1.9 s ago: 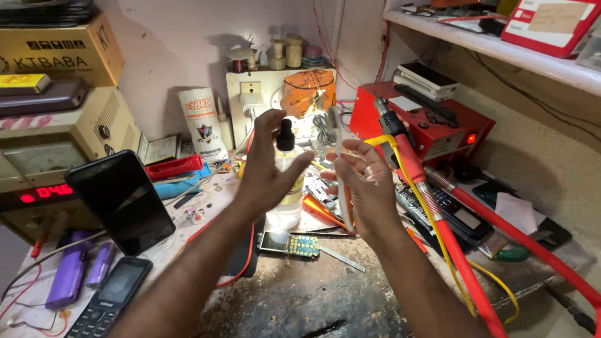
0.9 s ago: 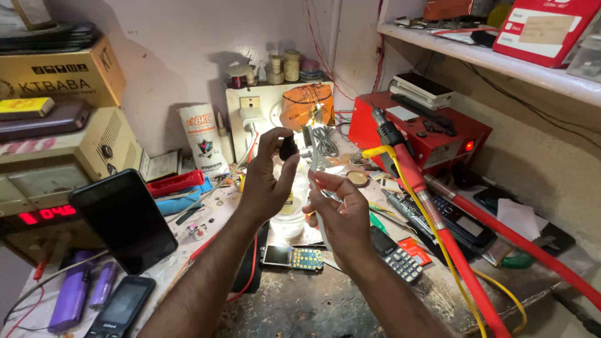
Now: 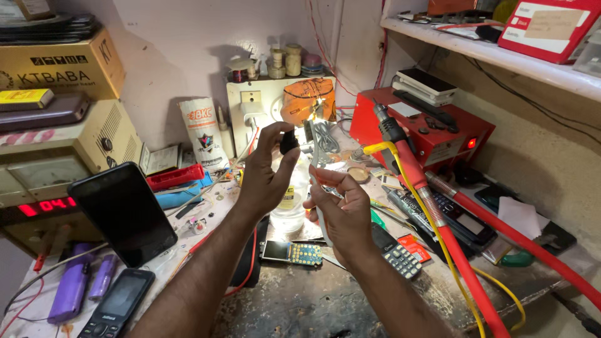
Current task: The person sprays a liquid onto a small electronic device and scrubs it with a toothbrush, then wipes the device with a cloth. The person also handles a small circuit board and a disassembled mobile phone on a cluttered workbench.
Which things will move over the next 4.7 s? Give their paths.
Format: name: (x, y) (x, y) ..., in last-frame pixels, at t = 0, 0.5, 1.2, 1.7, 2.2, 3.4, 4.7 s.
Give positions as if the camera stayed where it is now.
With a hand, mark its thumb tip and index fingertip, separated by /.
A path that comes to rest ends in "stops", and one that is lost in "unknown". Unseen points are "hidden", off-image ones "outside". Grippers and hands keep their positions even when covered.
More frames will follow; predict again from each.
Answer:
white and orange toothbrush: (317, 195) (322, 195) (372, 249) (349, 249) (348, 244) (342, 288) (349, 308)
blue phone circuit board with screen: (291, 253) (291, 253) (293, 260) (314, 258) (317, 256) (318, 266) (317, 265)
left hand: (297, 151)/(290, 129) (295, 156)/(279, 119) (286, 278)/(285, 234) (309, 272)/(300, 229) (313, 275)/(304, 229) (318, 286)/(303, 245) (319, 283)/(307, 251)
right hand: (315, 187)/(315, 174) (318, 192)/(318, 178) (371, 255)/(369, 237) (336, 281)/(347, 247) (337, 277)/(350, 241) (344, 302)/(340, 284) (352, 331)/(345, 301)

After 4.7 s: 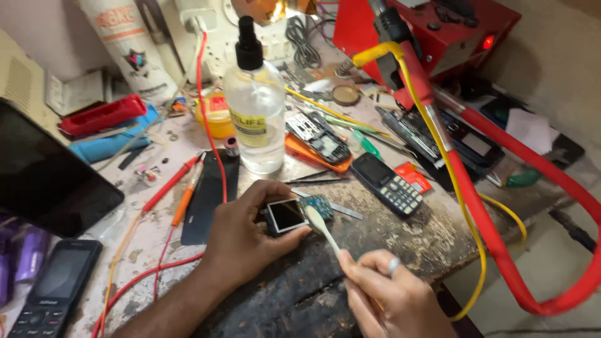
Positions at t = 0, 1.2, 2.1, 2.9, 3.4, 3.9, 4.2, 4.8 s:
white and orange toothbrush: (343, 258) (340, 243) (356, 246) (333, 245) (329, 245) (346, 253) (359, 253) (364, 248)
right hand: (347, 283)/(337, 251) (348, 266)/(338, 241) (363, 270)/(355, 240) (343, 274)/(334, 249) (340, 273)/(332, 247) (359, 283)/(347, 256) (369, 283)/(358, 250) (374, 274)/(364, 248)

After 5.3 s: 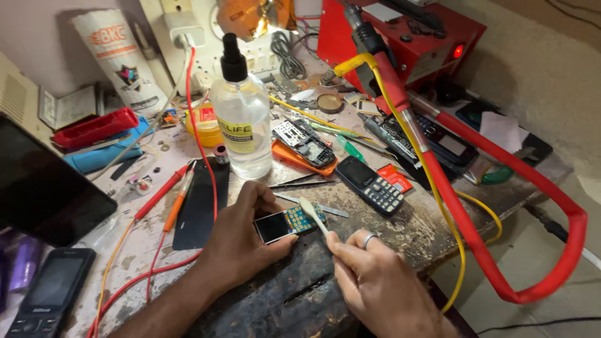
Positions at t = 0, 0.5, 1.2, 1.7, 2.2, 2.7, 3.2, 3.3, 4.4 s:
white and orange toothbrush: (332, 240) (321, 246) (326, 260) (332, 238) (335, 212) stops
blue phone circuit board with screen: (287, 222) (288, 222) (288, 220) (286, 221) (288, 219) (290, 213) (288, 210) (289, 209) (279, 212)
pale pink cloth: (501, 131) (501, 131) (501, 131) (501, 131) (501, 131) (501, 131) (526, 117) (533, 113) (496, 127)
left hand: (294, 240)/(270, 198) (293, 241)/(270, 201) (292, 238)/(269, 200) (292, 237)/(268, 197) (290, 234)/(266, 194) (292, 231)/(269, 192) (290, 226)/(269, 188) (291, 226)/(270, 188) (285, 226)/(266, 193)
right hand: (336, 261)/(330, 238) (330, 271)/(319, 240) (338, 289)/(326, 261) (337, 259)/(332, 236) (336, 232)/(332, 209) (468, 155)/(469, 150) (550, 113)/(557, 111) (548, 115)/(558, 110) (457, 162)/(432, 163)

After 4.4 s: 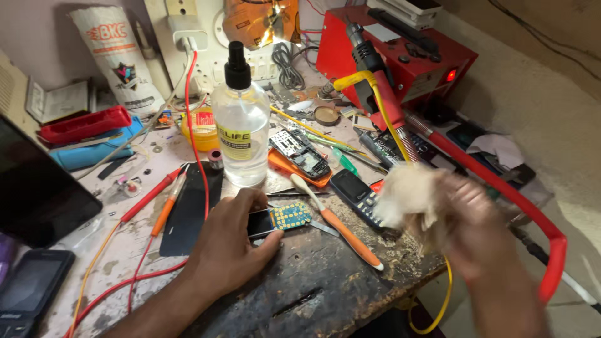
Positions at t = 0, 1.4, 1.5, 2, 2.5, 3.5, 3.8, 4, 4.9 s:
white and orange toothbrush: (334, 221) (334, 221) (334, 221) (334, 221) (334, 221) (334, 221) (289, 200) (301, 186) (316, 193)
blue phone circuit board with screen: (275, 220) (270, 217) (270, 217) (270, 217) (270, 217) (268, 218) (269, 220) (267, 230) (259, 230)
beige wiping cloth: (409, 199) (289, 284) (305, 291) (324, 277) (336, 280) (340, 244) (325, 209) (317, 196) (308, 216)
left hand: (279, 233)/(261, 200) (305, 257)/(313, 224) (302, 249)/(311, 222) (328, 302)/(308, 230) (326, 274)/(323, 245) (283, 245)/(268, 196) (271, 238)/(258, 201) (272, 249)/(260, 197) (264, 246)/(253, 201)
right hand: (447, 180)/(424, 179) (332, 298)/(302, 240) (315, 286)/(297, 284) (339, 261)/(328, 257) (371, 263)/(340, 251) (329, 264)/(322, 241) (326, 228)/(312, 215) (321, 208)/(301, 197) (316, 232)/(298, 228)

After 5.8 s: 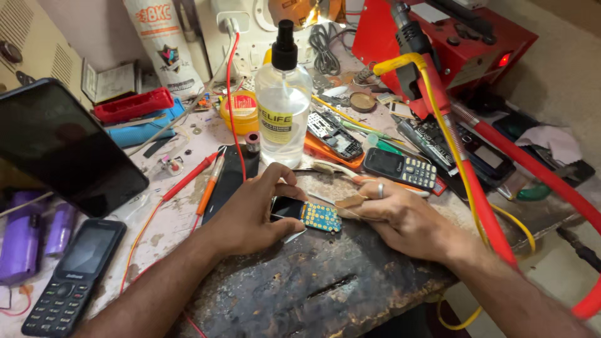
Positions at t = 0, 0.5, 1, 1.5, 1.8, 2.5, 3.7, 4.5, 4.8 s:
beige wiping cloth: (349, 203) (321, 198) (329, 200) (313, 199) (315, 197) (312, 213) (314, 218) (328, 224) (326, 220)
right hand: (362, 219)/(335, 213) (338, 215)/(318, 208) (345, 218)/(321, 208) (338, 217)/(322, 210) (332, 214)/(317, 209) (333, 222)/(305, 215) (336, 233)/(313, 224) (347, 235)/(318, 228) (348, 235)/(318, 228)

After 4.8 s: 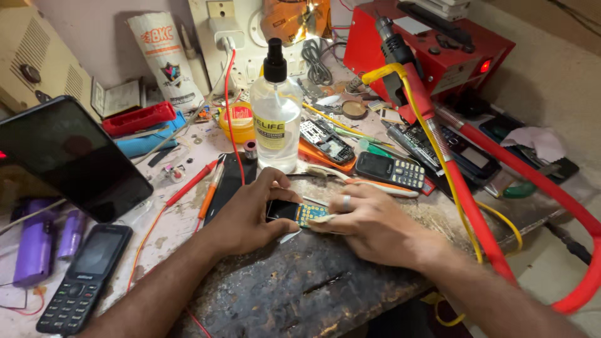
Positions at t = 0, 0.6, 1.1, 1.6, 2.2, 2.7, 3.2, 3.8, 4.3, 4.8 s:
beige wiping cloth: (323, 221) (339, 223) (342, 224) (337, 221) (315, 204) (315, 213) (314, 212) (314, 203) stops
right hand: (344, 235)/(315, 228) (360, 235)/(333, 231) (358, 234)/(326, 229) (354, 234)/(324, 228) (330, 213)/(316, 213) (334, 224)/(309, 217) (335, 224)/(311, 219) (332, 217)/(313, 215) (329, 214)/(311, 212) (332, 215)/(307, 215)

